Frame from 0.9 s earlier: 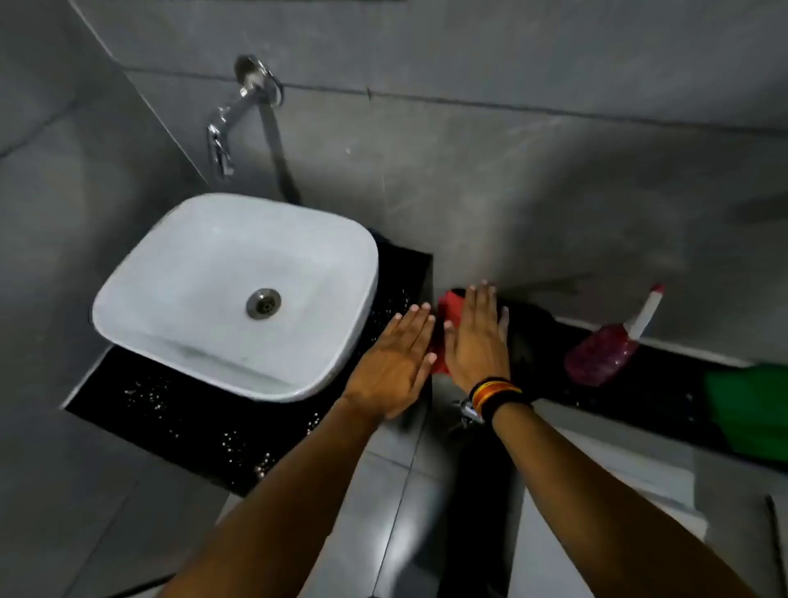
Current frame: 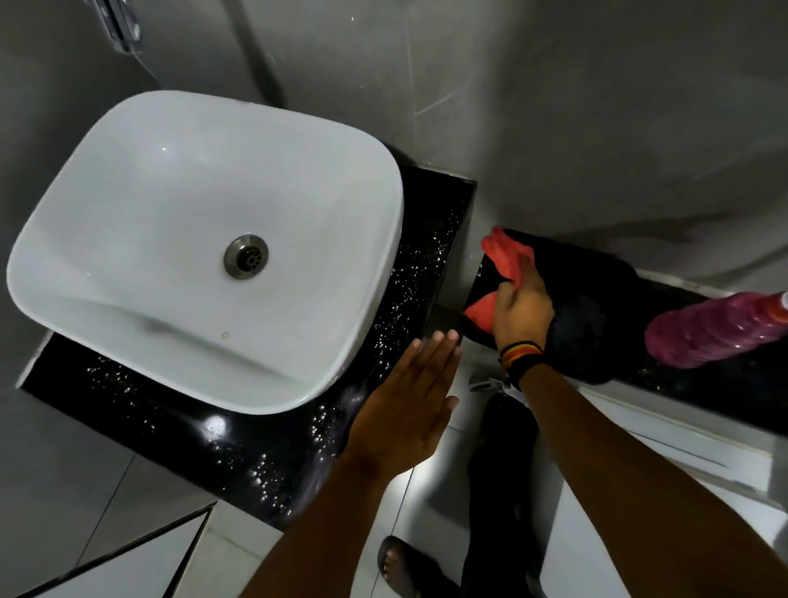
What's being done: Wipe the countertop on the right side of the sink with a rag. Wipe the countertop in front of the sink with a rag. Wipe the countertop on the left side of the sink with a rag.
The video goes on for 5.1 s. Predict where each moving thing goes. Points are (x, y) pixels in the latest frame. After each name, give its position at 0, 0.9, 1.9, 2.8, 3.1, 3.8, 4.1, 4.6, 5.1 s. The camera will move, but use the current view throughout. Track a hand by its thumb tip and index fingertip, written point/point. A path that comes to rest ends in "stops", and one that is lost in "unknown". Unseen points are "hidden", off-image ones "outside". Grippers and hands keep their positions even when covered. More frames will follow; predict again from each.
red rag: (499, 274) (434, 245) (312, 490) (180, 438) (103, 377) (122, 407) (219, 498) (238, 582) (315, 574)
left hand: (453, 395)/(452, 344) (447, 402)/(453, 352) (233, 543)/(214, 482) (195, 428)/(200, 381) (112, 362)/(113, 328) (105, 403)/(67, 410) (227, 472)/(194, 450) (235, 583)/(203, 541) (235, 534)/(210, 478)
right hand: (512, 288)/(518, 249) (411, 267)/(400, 231) (301, 480)/(298, 419) (295, 451)/(320, 404) (293, 449)/(321, 404) (293, 452)/(319, 407) (303, 469)/(313, 415) (263, 579)/(240, 506) (337, 570)/(299, 533)

